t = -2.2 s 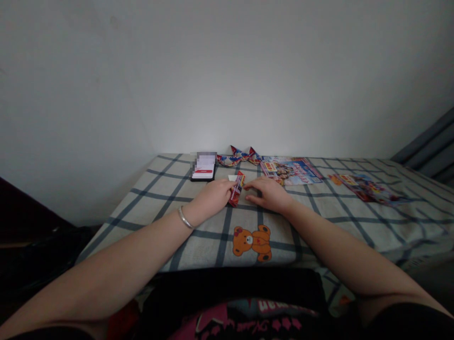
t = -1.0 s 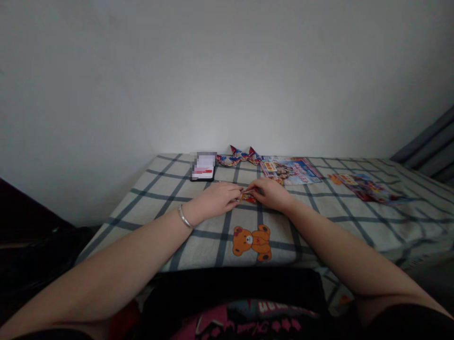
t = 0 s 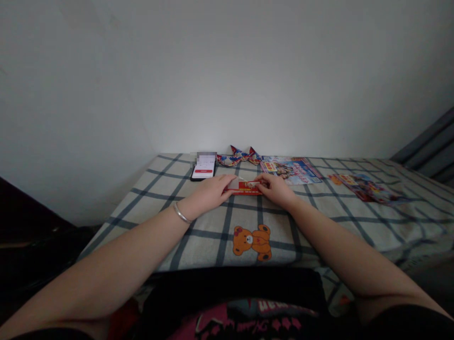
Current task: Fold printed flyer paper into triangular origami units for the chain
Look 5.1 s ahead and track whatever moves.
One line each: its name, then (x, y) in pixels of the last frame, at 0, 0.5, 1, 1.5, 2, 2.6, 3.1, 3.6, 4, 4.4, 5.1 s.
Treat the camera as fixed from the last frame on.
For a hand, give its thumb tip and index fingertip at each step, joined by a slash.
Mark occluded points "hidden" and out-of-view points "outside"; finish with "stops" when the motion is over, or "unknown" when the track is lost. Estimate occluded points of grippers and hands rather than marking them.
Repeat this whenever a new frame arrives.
left hand: (232, 192)/(236, 179) (233, 198)/(240, 171) (230, 195)/(239, 172) (230, 193)/(230, 186) (228, 192)/(226, 181) (229, 193)/(229, 192) (225, 190)/(225, 191) (232, 200)/(233, 191) (241, 207)/(246, 201) (239, 195)/(243, 193) (238, 193)/(245, 190)
right hand: (258, 186)/(254, 183) (258, 186)/(253, 182) (260, 187)/(255, 181) (261, 186)/(257, 184) (261, 186)/(254, 185) (259, 187)/(254, 185) (256, 193)/(249, 193) (252, 198)/(246, 195) (252, 199)/(246, 196) (252, 205)/(245, 193) (255, 194)/(251, 191)

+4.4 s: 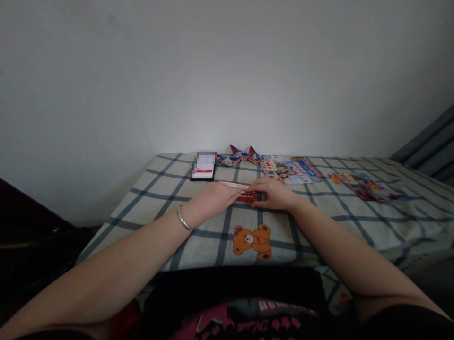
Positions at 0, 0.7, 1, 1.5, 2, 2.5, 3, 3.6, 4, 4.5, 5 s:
left hand: (239, 195)/(243, 192) (238, 193)/(245, 189) (239, 209)/(248, 199) (238, 207)/(246, 203) (238, 206)/(246, 203) (241, 206)/(247, 201) (240, 206)/(247, 201) (234, 209)/(245, 203) (233, 208)/(244, 205) (238, 199)/(238, 198) (238, 193)/(238, 178)
right hand: (252, 205)/(245, 193) (255, 194)/(251, 191) (254, 195)/(251, 196) (250, 193)/(250, 193) (248, 193)/(249, 193) (251, 193)/(251, 183) (255, 190)/(252, 176) (256, 187)/(250, 178) (252, 192)/(245, 179) (251, 196)/(243, 182) (254, 189)/(246, 183)

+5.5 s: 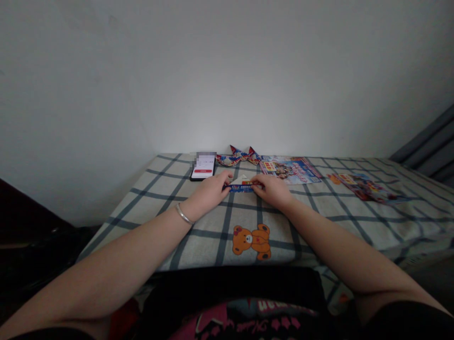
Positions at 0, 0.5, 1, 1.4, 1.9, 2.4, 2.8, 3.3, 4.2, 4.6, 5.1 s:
folded colorful flyer paper: (242, 184) (243, 184) (243, 184) (243, 184) (243, 184) (243, 184) (243, 185) (243, 190) (242, 188) (243, 189) (241, 194)
left hand: (228, 189)/(233, 179) (229, 190)/(230, 188) (229, 190)/(229, 188) (232, 193)/(231, 188) (229, 190)/(231, 186) (231, 190)/(231, 189) (230, 187)/(233, 185) (228, 193)/(234, 192) (224, 191)/(233, 191) (231, 192)/(233, 192) (224, 193)/(228, 194)

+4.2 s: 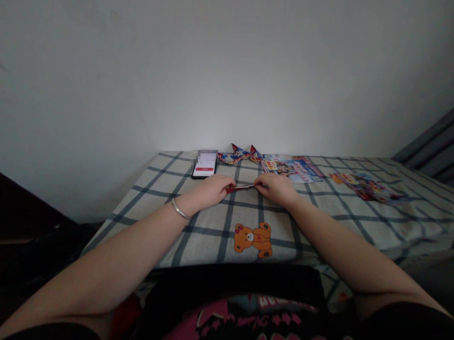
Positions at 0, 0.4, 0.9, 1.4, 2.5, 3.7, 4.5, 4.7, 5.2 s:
left hand: (226, 189)/(235, 189) (232, 191)/(235, 190) (225, 191)/(229, 192) (240, 202)/(246, 193) (234, 187)/(238, 173) (236, 198)/(244, 191) (234, 205)/(245, 204) (235, 205)/(245, 203) (238, 207)/(249, 201)
right hand: (258, 186)/(255, 186) (257, 187)/(254, 187) (259, 190)/(253, 191) (257, 191)/(252, 193) (254, 190)/(252, 189) (255, 196)/(253, 198) (251, 197)/(250, 198) (250, 197)/(250, 198) (250, 195)/(251, 194)

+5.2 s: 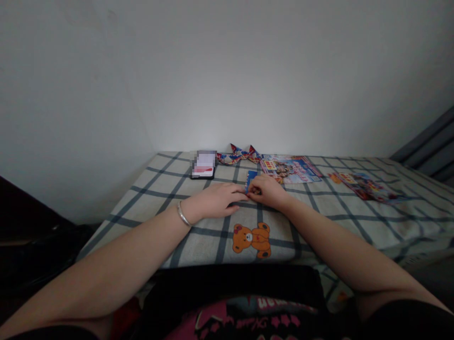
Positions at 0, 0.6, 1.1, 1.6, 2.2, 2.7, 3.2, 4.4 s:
folded colorful flyer paper: (250, 184) (250, 186) (251, 186) (250, 185) (241, 189) (246, 199) (246, 200) (245, 180)
left hand: (237, 207)/(248, 201) (239, 208)/(246, 203) (240, 206)/(246, 202) (239, 202)/(241, 204) (239, 199)/(238, 186) (238, 202)/(245, 193) (238, 203)/(239, 197) (229, 182)/(232, 181)
right hand: (249, 195)/(250, 194) (249, 196)/(248, 185) (251, 195)/(248, 183) (256, 191)/(252, 178) (250, 194)/(243, 185) (251, 194)/(245, 183) (249, 194)/(246, 187) (259, 180)/(257, 179)

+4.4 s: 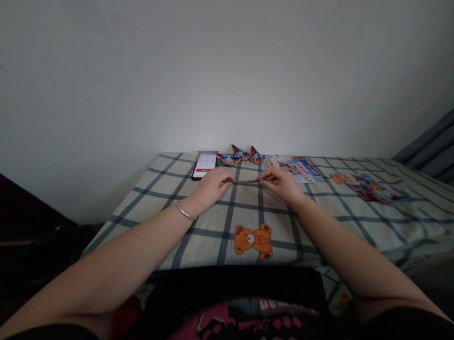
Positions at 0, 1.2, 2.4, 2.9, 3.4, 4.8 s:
folded colorful flyer paper: (246, 181) (248, 190) (251, 190) (251, 190) (250, 189) (254, 186)
left hand: (230, 183)/(233, 182) (237, 206)/(249, 203) (238, 211)/(250, 206) (238, 210)/(247, 209) (241, 209)/(249, 205) (241, 201)/(255, 185)
right hand: (260, 181)/(259, 180) (255, 202)/(251, 204) (250, 200)/(249, 193) (254, 198)/(247, 188) (257, 194)/(248, 184) (251, 188)/(250, 167)

